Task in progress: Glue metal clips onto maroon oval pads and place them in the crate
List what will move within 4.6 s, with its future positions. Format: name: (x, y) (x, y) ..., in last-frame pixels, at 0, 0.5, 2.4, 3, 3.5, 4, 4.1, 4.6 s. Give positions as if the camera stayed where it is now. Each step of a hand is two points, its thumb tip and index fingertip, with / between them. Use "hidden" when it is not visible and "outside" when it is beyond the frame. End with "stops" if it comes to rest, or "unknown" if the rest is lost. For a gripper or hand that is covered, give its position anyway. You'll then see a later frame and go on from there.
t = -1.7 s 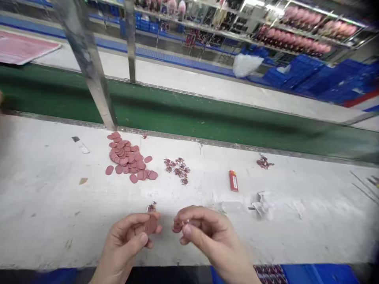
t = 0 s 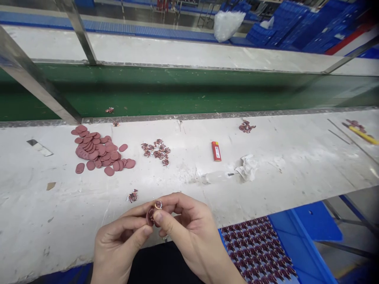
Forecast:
maroon oval pad: (152, 216) (151, 216) outside outside hidden hidden hidden hidden
maroon and silver metal clip: (156, 211) (156, 211) outside outside hidden hidden hidden hidden
right hand: (151, 212)/(152, 212) (152, 214)/(152, 210) outside outside (315, 228)/(300, 229) (170, 115)/(171, 110) (170, 119)/(170, 113) (183, 116)/(183, 111)

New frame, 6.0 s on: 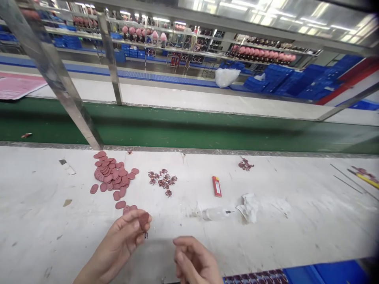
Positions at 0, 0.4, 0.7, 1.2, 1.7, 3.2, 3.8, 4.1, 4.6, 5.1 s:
clear plastic glue bottle: (213, 214) (213, 214) (213, 214) (191, 227) (197, 224) (203, 253) (204, 259) (203, 259) (205, 262) (209, 217)
maroon oval pad: (143, 220) (143, 236) (142, 250) (153, 246) (163, 243) (159, 249) (160, 249) (159, 248) (160, 248) (150, 242)
left hand: (140, 218)/(144, 212) (144, 230)/(142, 235) (144, 242)/(139, 246) (169, 242)/(172, 242) (164, 246)/(165, 232) (156, 249)/(161, 236) (155, 251)/(161, 238) (155, 250)/(160, 238) (156, 247)/(161, 236) (145, 240)/(151, 230)

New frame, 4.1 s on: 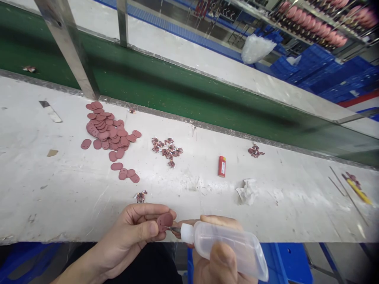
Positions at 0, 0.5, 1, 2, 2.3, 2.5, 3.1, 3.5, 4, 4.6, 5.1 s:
clear plastic glue bottle: (226, 246) (228, 249) (221, 196) (218, 194) stops
maroon oval pad: (165, 221) (166, 221) (154, 212) (131, 196) (124, 192) (120, 189) (159, 217) (164, 217) (164, 213) (162, 210) (161, 213)
maroon and silver metal clip: (69, 75) (69, 75) (69, 75) (115, 72) (128, 72) (143, 146) (167, 213) (171, 213) (170, 210) (168, 206) (166, 208)
left hand: (161, 223)/(166, 209) (163, 220)/(167, 207) (149, 209)/(155, 200) unknown
right hand: (219, 235)/(204, 222) (222, 238)/(208, 222) (231, 190)/(216, 190) (121, 64)/(119, 72) (135, 83)/(134, 91) (149, 151)/(150, 148) (163, 218)/(158, 206) (168, 216)/(161, 202) (168, 212)/(162, 206) (163, 208)/(159, 201) (161, 213)/(157, 203)

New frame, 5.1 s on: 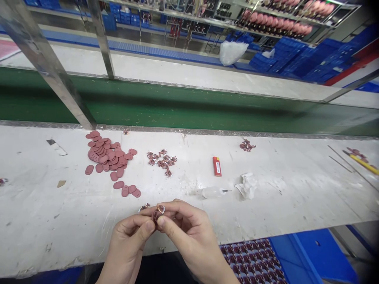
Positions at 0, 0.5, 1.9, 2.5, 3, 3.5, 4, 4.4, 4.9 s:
clear plastic glue bottle: (212, 192) (212, 192) (212, 192) (212, 192) (217, 189) (217, 230) (214, 228) (216, 230) (216, 234)
maroon oval pad: (158, 219) (163, 222) outside hidden hidden hidden hidden hidden hidden
maroon and silver metal clip: (159, 213) (165, 216) outside hidden hidden hidden hidden hidden hidden
maroon oval pad: (132, 189) (132, 189) hidden hidden (147, 226) (167, 229) stops
left hand: (156, 218)/(156, 226) (151, 225)/(155, 229) unknown
right hand: (157, 218)/(153, 210) (166, 219)/(162, 213) outside outside (227, 181)/(207, 186) (215, 220)/(201, 214) (210, 219)/(197, 212) (210, 221)/(197, 213) (209, 222)/(197, 216)

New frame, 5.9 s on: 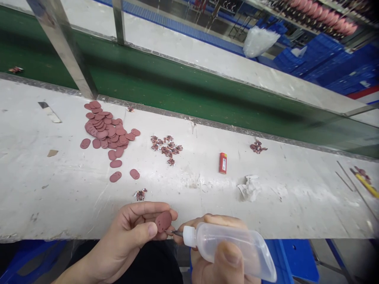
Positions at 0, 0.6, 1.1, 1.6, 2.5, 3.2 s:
clear plastic glue bottle: (232, 248) (229, 204) (223, 190) stops
maroon oval pad: (163, 221) (159, 220) (141, 202) (132, 198) (152, 209) (153, 209)
maroon and silver metal clip: (171, 161) (171, 161) (171, 161) (177, 168) (158, 206) (159, 203)
left hand: (161, 220)/(169, 205) (158, 219)/(165, 204) (139, 199)/(145, 189) (129, 195)/(136, 185) (147, 213)/(152, 197) (152, 208)/(153, 218)
right hand: (226, 234)/(210, 220) (245, 198)/(217, 195) (236, 191)/(204, 187) (171, 170)/(171, 168) (157, 213)/(153, 194) (156, 212)/(156, 197)

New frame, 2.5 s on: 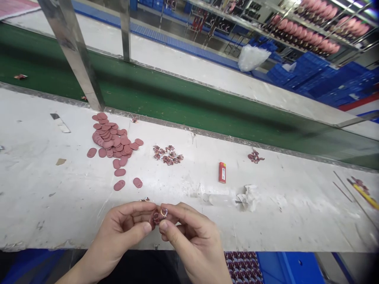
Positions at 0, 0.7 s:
left hand: (152, 222)/(157, 206) (157, 217)/(157, 226)

